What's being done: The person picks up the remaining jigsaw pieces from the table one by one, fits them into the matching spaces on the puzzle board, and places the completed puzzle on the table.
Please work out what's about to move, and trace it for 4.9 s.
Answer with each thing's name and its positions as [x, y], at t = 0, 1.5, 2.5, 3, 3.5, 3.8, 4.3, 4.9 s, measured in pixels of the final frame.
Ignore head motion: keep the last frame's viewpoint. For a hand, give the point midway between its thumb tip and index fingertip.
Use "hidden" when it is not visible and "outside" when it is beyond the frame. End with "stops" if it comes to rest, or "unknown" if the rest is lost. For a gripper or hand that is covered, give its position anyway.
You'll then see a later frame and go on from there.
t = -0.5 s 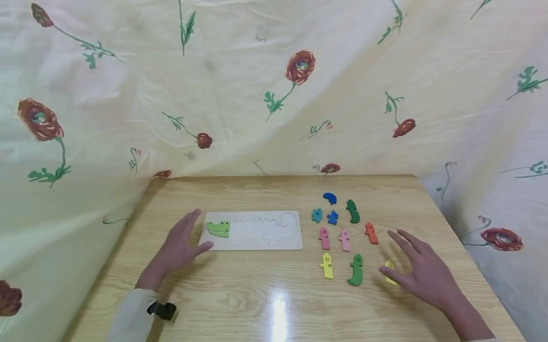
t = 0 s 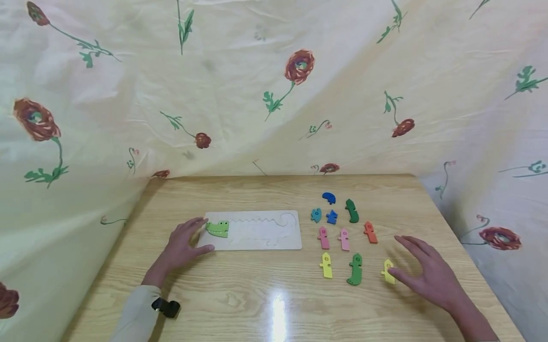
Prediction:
short yellow puzzle piece: [389, 271] [389, 271] [389, 271] [391, 271] [387, 257] [376, 245] [349, 228] [320, 219]
right hand: [400, 253] [400, 264] [395, 272] [397, 273] [395, 261] [384, 248] [359, 231] [329, 223]

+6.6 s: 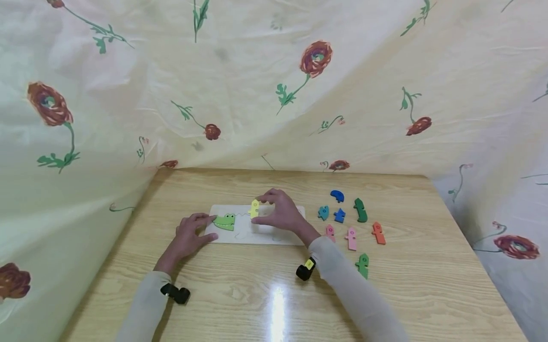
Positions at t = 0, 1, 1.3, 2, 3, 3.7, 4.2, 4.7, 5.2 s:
short yellow puzzle piece: [254, 209] [238, 218] [237, 219] [238, 220] stops
right hand: [262, 211] [246, 220] [245, 220] [245, 222] [245, 222] [245, 223] [248, 216] [262, 215] [298, 218]

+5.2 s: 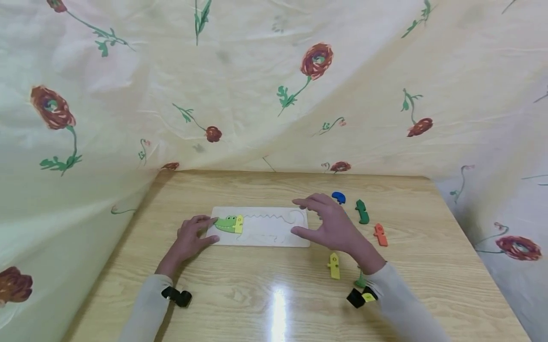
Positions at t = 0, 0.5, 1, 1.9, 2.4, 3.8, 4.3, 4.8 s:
green leg-shaped puzzle piece: [361, 279] [361, 279] [361, 279] [361, 279] [361, 279] [368, 272] [369, 268] [359, 253]
right hand: [301, 218] [351, 231] [378, 246] [377, 267] [375, 270] [373, 273] [374, 267] [365, 252]

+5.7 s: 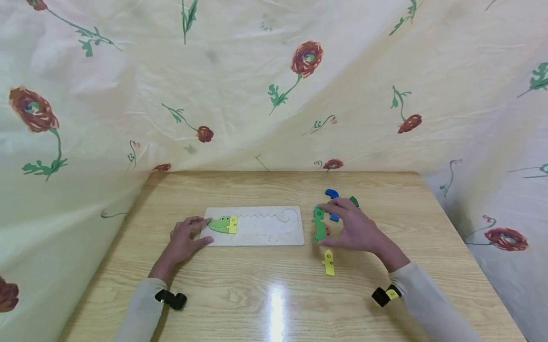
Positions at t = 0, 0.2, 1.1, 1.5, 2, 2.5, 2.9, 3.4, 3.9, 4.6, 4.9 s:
green leg-shaped puzzle piece: [319, 224] [312, 220] [271, 212] [260, 212] [249, 216] [243, 221] [240, 224] stops
right hand: [328, 225] [319, 221] [279, 212] [267, 212] [256, 216] [250, 221] [248, 224] stops

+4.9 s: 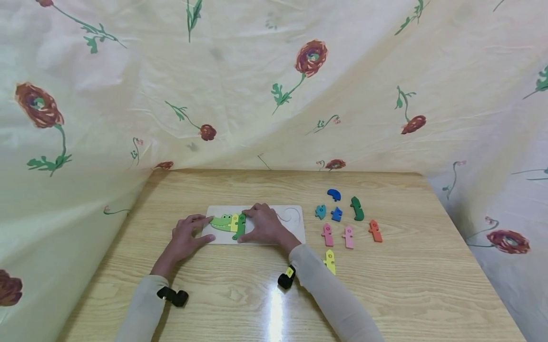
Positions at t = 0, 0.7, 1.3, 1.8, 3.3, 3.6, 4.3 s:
right hand: [248, 226] [249, 227] [260, 219] [296, 219] [342, 258] [340, 262] [338, 263]

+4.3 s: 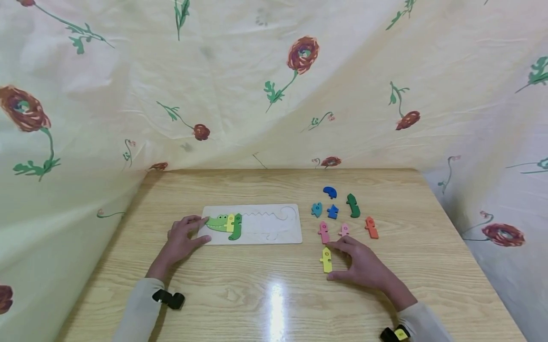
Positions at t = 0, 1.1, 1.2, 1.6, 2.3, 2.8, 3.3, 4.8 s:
long yellow puzzle piece: [326, 260] [327, 261] [328, 260] [328, 253] [311, 236] [299, 230] [286, 222] [255, 215]
right hand: [334, 261] [335, 261] [335, 261] [335, 255] [320, 238] [307, 231] [295, 223] [262, 216]

